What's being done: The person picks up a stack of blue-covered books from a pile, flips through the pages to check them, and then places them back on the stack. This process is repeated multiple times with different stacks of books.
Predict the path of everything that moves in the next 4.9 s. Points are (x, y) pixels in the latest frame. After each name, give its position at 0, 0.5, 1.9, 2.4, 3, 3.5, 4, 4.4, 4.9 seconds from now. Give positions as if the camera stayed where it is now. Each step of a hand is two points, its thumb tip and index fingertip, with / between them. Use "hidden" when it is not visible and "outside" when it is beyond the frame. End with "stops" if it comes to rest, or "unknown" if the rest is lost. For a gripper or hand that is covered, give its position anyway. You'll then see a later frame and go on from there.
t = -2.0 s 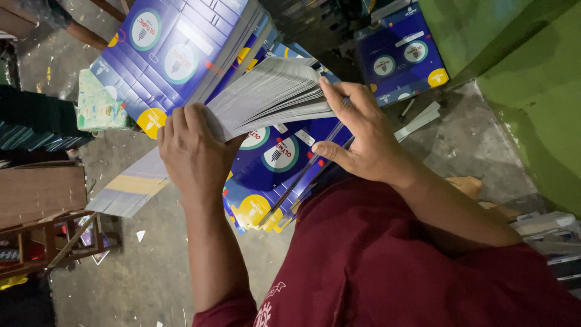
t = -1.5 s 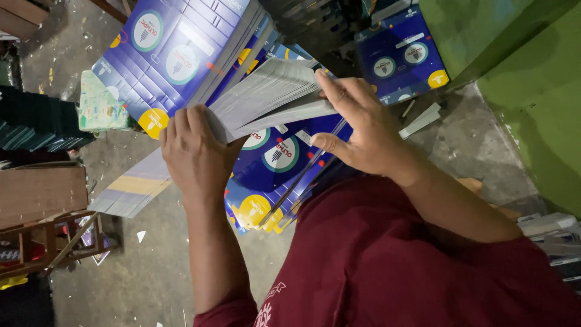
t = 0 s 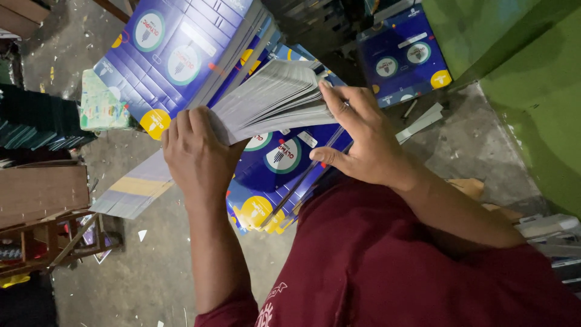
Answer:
right hand: (310, 158)/(324, 84) (315, 154)/(325, 94) (305, 155)/(317, 77) (306, 162)/(318, 86) (305, 156)/(319, 75) (306, 165)/(318, 86) (310, 150)/(322, 77) (305, 159)/(317, 80) (312, 162)/(320, 96)

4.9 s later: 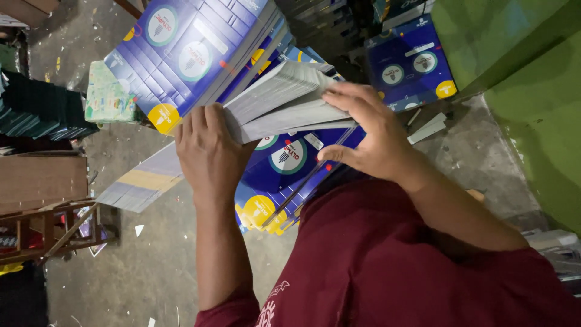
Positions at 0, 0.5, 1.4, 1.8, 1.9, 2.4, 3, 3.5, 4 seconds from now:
right hand: (318, 161)/(326, 96) (308, 170)/(322, 80) (309, 164)/(318, 74) (304, 171)/(315, 82) (306, 172)/(316, 84) (314, 159)/(318, 97) (302, 164)/(311, 84) (309, 163)/(314, 92) (300, 172)/(310, 83)

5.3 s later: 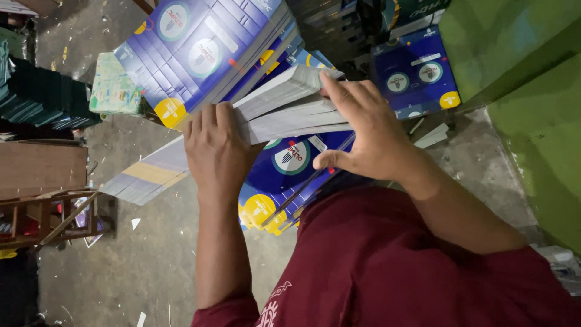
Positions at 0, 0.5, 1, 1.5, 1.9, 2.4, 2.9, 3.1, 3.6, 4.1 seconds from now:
right hand: (313, 170)/(324, 76) (310, 176)/(325, 86) (322, 175)/(326, 92) (313, 185)/(324, 85) (314, 185)/(325, 87) (316, 183)/(326, 94) (313, 180)/(323, 82) (312, 183)/(325, 86) (313, 183)/(323, 88) (319, 180)/(319, 74)

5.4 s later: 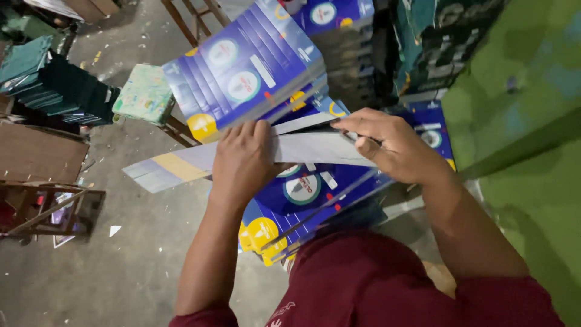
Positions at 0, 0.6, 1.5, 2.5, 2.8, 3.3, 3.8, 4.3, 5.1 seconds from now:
thick stack of blue printed covers: (268, 151) (267, 165) (279, 168) (299, 155) (301, 166) (297, 167) (290, 168) (295, 177) (231, 182)
second stack of blue printed covers: (304, 122) (238, 111) (246, 116) stops
left hand: (294, 163)/(264, 133) (302, 166)/(275, 135) (204, 225)/(134, 227) (226, 206)/(230, 197) (233, 209)/(232, 205) (222, 232)/(214, 206) (212, 220)/(216, 213) (217, 226)/(227, 216) (170, 261)/(171, 246)
right hand: (357, 146)/(338, 126) (387, 107)/(341, 106) (374, 140)/(368, 118) (406, 127)/(411, 127) (399, 121)/(403, 122) (424, 139)/(417, 133) (408, 135)/(410, 137) (398, 140)/(399, 128) (357, 167)/(363, 175)

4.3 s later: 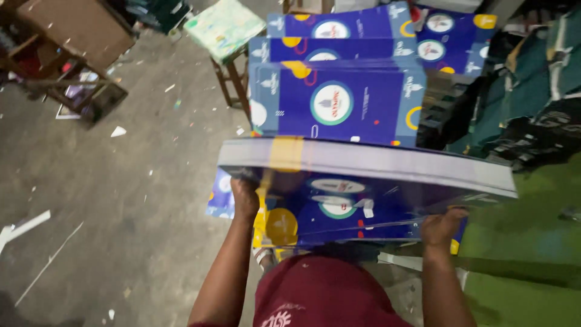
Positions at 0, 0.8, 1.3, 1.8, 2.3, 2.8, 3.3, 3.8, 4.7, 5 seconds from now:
thick stack of blue printed covers: (354, 183) (296, 128) (287, 112) (262, 92) (244, 122) (259, 117) stops
second stack of blue printed covers: (336, 107) (336, 107) (336, 107) (336, 107) (336, 107) (336, 107) (336, 107) (336, 97) (367, 86) (364, 107)
left hand: (245, 178)/(257, 176) (181, 181)/(186, 168) (225, 177)/(227, 197) (251, 187)/(264, 196) (265, 190)/(275, 199) (270, 203)/(281, 216) (251, 164)/(259, 171) (276, 80)/(272, 81) (273, 106)/(266, 91) (276, 113)/(273, 110)
right hand: (441, 209)/(449, 199) (396, 209)/(393, 219) (333, 165)/(330, 179) (295, 118)/(302, 128) (286, 114)/(287, 109) (266, 132)/(271, 126) (276, 125)/(265, 115) (389, 76)/(394, 81) (410, 126)/(421, 107) (414, 124)/(413, 120)

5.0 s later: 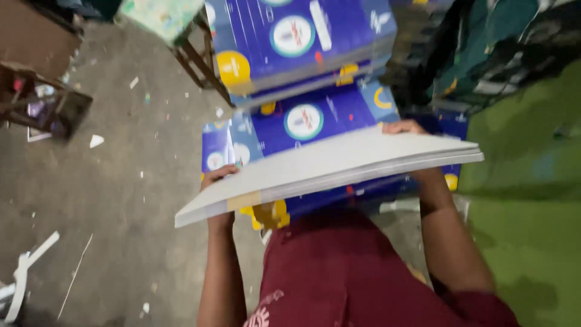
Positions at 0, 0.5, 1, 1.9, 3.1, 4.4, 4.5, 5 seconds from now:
second stack of blue printed covers: (327, 171) (324, 155) (323, 154) (326, 159) (317, 109) (321, 107) (321, 98) (332, 101)
left hand: (229, 179)/(225, 172) (259, 160)/(242, 162) (263, 165)/(249, 166) (256, 161)/(257, 162) (188, 150)/(178, 95) (217, 139)/(191, 103) (218, 129)/(186, 102) (309, 135)/(280, 79)
right hand: (396, 138)/(393, 130) (400, 149)/(426, 129) (391, 145)/(416, 140) (403, 195)/(400, 198) (430, 135)/(434, 70) (407, 135)/(443, 91) (397, 138)/(434, 96) (411, 139)/(441, 86)

